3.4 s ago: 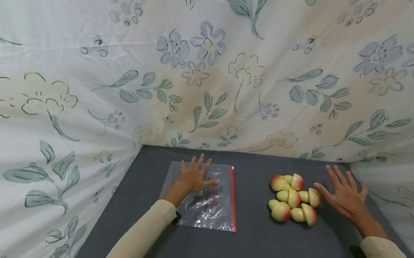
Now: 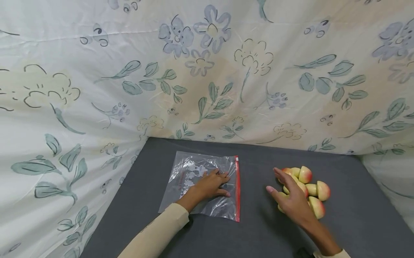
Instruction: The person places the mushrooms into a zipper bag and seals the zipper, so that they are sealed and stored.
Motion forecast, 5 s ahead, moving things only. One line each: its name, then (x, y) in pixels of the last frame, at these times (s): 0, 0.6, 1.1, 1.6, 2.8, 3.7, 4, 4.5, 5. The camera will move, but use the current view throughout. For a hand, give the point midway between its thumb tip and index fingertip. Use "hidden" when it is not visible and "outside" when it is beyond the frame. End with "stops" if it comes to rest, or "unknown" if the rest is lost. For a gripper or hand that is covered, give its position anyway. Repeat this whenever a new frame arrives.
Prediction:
right hand: (273, 178) (258, 184) (250, 190) (244, 191) (239, 191) stops

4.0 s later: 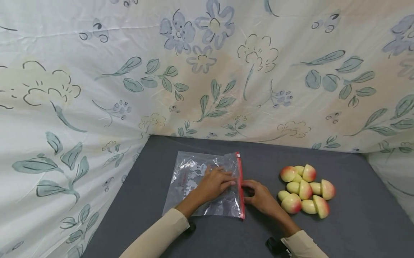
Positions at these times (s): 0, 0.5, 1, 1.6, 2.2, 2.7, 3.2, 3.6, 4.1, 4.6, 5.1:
left hand: (238, 182) (236, 180) (235, 178) (233, 176) (231, 173) stops
right hand: (242, 194) (241, 193) (240, 192) (241, 192) (241, 192) (241, 192) (241, 192) (244, 191) (249, 191) (257, 191) (266, 192)

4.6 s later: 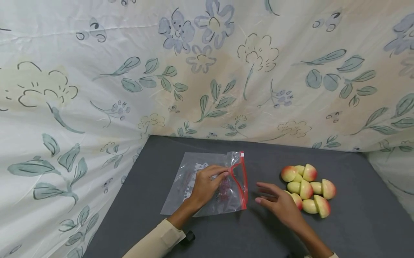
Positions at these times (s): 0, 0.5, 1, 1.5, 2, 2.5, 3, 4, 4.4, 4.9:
right hand: (258, 192) (266, 192) (276, 194) (291, 194) (308, 196) (317, 199) (324, 201) stops

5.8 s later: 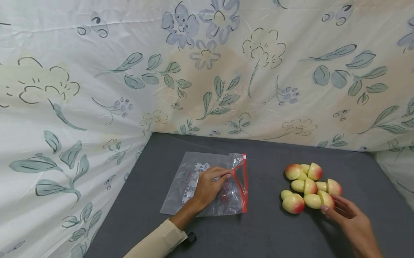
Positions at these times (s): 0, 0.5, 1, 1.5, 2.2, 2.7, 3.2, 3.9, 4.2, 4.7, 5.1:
yellow toy mushroom with red tip: (320, 201) (318, 198) (313, 193) (304, 188) (293, 185) (286, 183) (278, 183) (265, 185) (261, 186) (255, 187) (254, 187)
right hand: (330, 198) (327, 196) (323, 193) (314, 189) (303, 186) (295, 185) (287, 184) (273, 187) (269, 187) (263, 188) (261, 188)

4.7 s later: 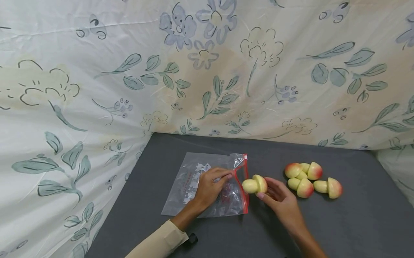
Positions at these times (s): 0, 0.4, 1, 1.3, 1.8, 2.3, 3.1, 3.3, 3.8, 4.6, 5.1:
yellow toy mushroom with red tip: (255, 186) (254, 186) (249, 187) (233, 189) stops
yellow toy mushroom with red tip: (285, 204) (285, 204) (285, 204) (285, 204) (285, 204) (285, 204) (285, 204) (285, 204) (285, 204) (273, 198) (272, 198)
right hand: (263, 187) (261, 187) (257, 186) (258, 187) (264, 189) (270, 191) (281, 190) (282, 190) (282, 191) (279, 193) (278, 196)

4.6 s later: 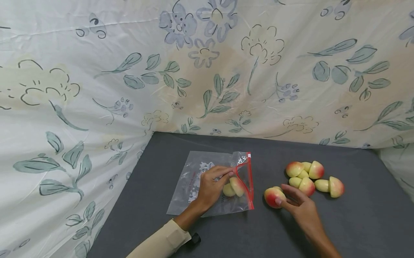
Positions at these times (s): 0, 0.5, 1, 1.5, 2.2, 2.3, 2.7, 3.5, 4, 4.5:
yellow toy mushroom with red tip: (275, 197) (275, 197) (275, 197) (274, 197) (273, 196) (273, 196) (271, 195) (264, 192) (261, 191) (258, 191)
right hand: (280, 191) (279, 195) (278, 197) (277, 197) (276, 195) (276, 194) (275, 193) (270, 192) (266, 192) (262, 192)

